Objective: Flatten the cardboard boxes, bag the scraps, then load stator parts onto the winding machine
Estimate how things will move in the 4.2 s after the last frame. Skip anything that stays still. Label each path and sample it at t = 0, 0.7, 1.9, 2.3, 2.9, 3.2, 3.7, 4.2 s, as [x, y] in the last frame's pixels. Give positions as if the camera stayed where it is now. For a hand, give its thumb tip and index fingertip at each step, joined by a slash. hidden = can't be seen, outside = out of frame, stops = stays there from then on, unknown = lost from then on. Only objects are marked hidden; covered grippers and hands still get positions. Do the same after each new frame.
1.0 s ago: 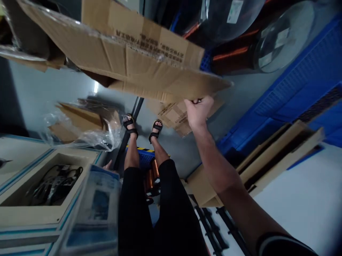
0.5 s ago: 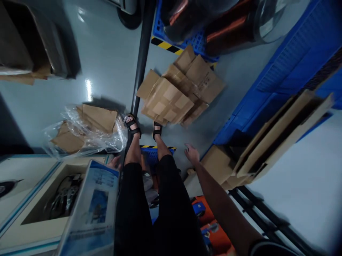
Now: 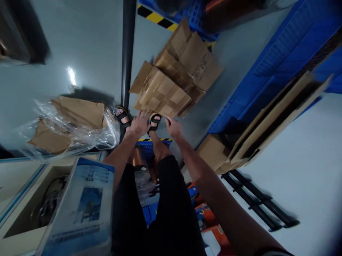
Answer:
taped brown cardboard box: [160, 92] [162, 87] [162, 90] [158, 92] [155, 98] [151, 102] [153, 98] [153, 88]
left hand: [148, 123]/[149, 113] [144, 118]/[147, 101] [137, 114]/[144, 104] [154, 92]/[162, 73] [159, 99]/[155, 71] [153, 108]/[159, 88] [153, 92]/[156, 80] [151, 98]/[154, 84]
right hand: [165, 120]/[163, 114] [147, 95]/[148, 90] [185, 117]/[184, 122] [158, 116]/[159, 113] unknown

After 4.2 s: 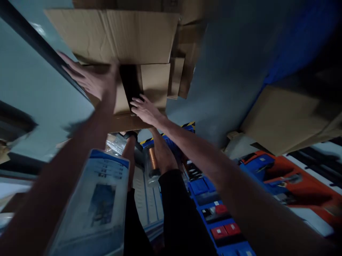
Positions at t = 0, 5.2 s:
taped brown cardboard box: [131, 75] [81, 63]
left hand: [136, 88]/[133, 66] [49, 136]/[38, 140]

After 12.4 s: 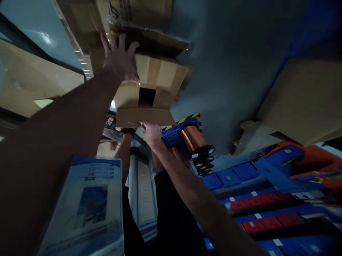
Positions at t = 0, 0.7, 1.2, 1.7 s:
printed brown cardboard box: [150, 85] [157, 85] [152, 78] [145, 75]
left hand: [152, 82]/[136, 41] [146, 91]/[163, 65] unknown

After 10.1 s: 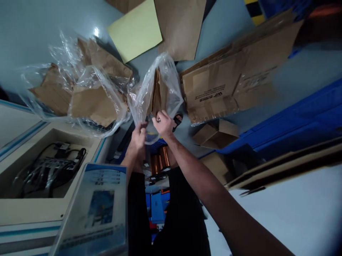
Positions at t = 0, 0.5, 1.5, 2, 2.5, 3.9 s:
clear plastic bag: [159, 89] [159, 83] [159, 81] [159, 81] [159, 82] hidden
stack of brown paper sheets: [158, 92] [156, 99] [152, 103] [150, 103] [147, 105] hidden
right hand: [155, 116]/[155, 120] [150, 127]/[152, 127] [143, 126]/[151, 112] [150, 121]/[155, 110] [147, 125]/[151, 112] unknown

